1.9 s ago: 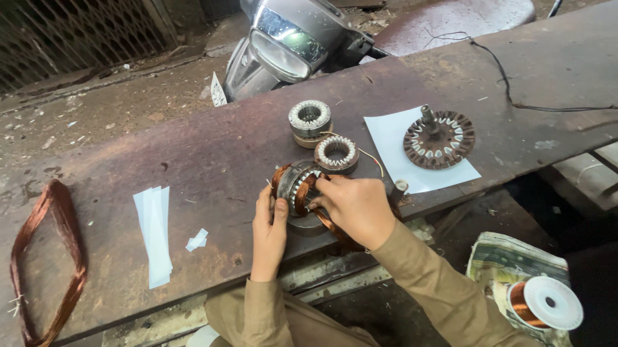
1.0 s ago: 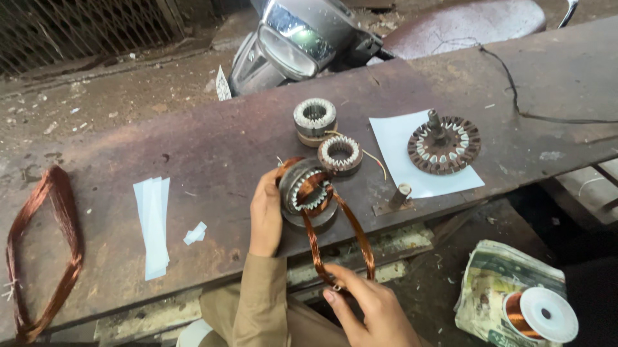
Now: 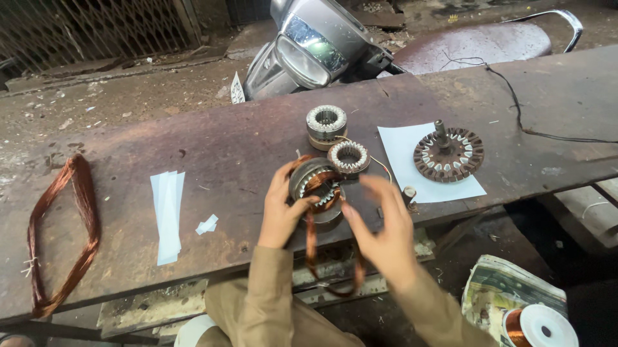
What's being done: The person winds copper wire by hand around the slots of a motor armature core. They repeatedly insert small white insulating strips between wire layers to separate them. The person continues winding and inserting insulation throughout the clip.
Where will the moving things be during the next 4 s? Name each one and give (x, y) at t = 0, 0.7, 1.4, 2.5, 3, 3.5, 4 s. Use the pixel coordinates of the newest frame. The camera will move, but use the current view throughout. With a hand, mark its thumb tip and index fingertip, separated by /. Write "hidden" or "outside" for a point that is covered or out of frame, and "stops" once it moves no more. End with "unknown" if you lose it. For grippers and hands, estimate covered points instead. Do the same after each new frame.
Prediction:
copper wire coil loop: (334, 253) (315, 252) (317, 252) (327, 249) (333, 244) (325, 248) (327, 248)
left hand: (316, 199)/(306, 171) (313, 196)/(300, 175) (311, 195)/(300, 178) (311, 198)/(298, 182) (308, 196)/(296, 183) (314, 205)/(298, 172) (313, 199)/(304, 174)
right hand: (350, 209)/(366, 181) (326, 194)/(326, 151) (328, 195)/(326, 156) (330, 189)/(332, 154) (304, 307)/(321, 266) (326, 200)/(350, 154) (324, 202)/(328, 147)

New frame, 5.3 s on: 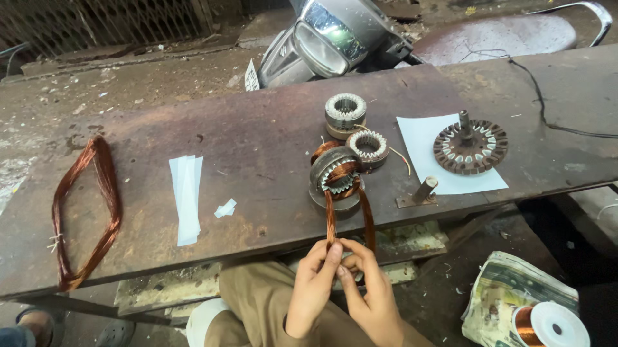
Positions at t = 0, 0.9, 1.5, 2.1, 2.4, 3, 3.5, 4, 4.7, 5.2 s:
copper wire coil loop: (350, 229) (353, 233) (347, 206) (359, 219) (371, 210) (370, 194) (362, 196) (353, 199) (357, 195) (356, 192)
left hand: (336, 247)/(346, 249) (328, 248)/(339, 254) (370, 281)/(379, 275) (352, 249)/(352, 234) (366, 228)/(370, 215) (361, 194)/(370, 192) (358, 204)/(353, 192) (319, 169)/(325, 167) (327, 168)/(333, 160) (328, 171)/(334, 159)
right hand: (338, 270)/(344, 238) (380, 280)/(361, 261) (353, 261)/(329, 245) (366, 239)/(374, 214) (378, 232)/(384, 210) (384, 188)/(382, 186) (377, 179)/(369, 190) (364, 177)/(372, 184) (359, 186)/(368, 173) (366, 190)/(368, 175)

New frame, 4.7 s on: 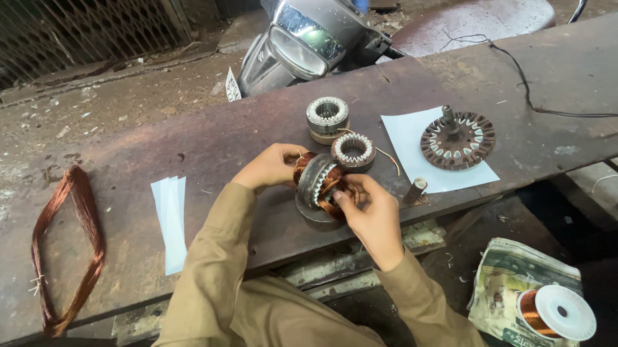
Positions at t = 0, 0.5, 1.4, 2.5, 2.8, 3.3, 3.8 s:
left hand: (308, 175)/(314, 166) (309, 179)/(315, 165) (303, 181)/(313, 168) (301, 185)/(308, 170) (300, 181)/(306, 166) stops

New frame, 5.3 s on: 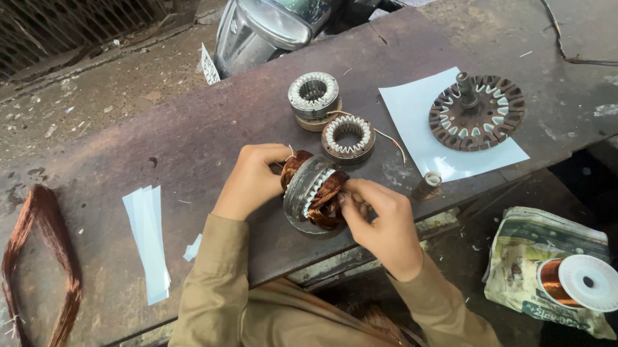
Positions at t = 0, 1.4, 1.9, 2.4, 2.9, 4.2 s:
stator core with copper windings: (312, 188) (314, 190) (313, 189) (311, 189) (309, 187) (332, 178)
copper wire coil loop: (328, 209) (330, 213) (331, 212) (327, 213) (326, 212) (358, 196)
left hand: (299, 176)/(297, 161) (300, 178)/(300, 172) (298, 175)/(300, 170) (297, 175)/(300, 165) (299, 177)/(301, 163) (309, 166)/(309, 150)
right hand: (345, 198)/(345, 186) (351, 200)/(349, 190) (348, 199)/(348, 189) (343, 198)/(343, 187) (341, 195)/(347, 190) (361, 194)/(367, 192)

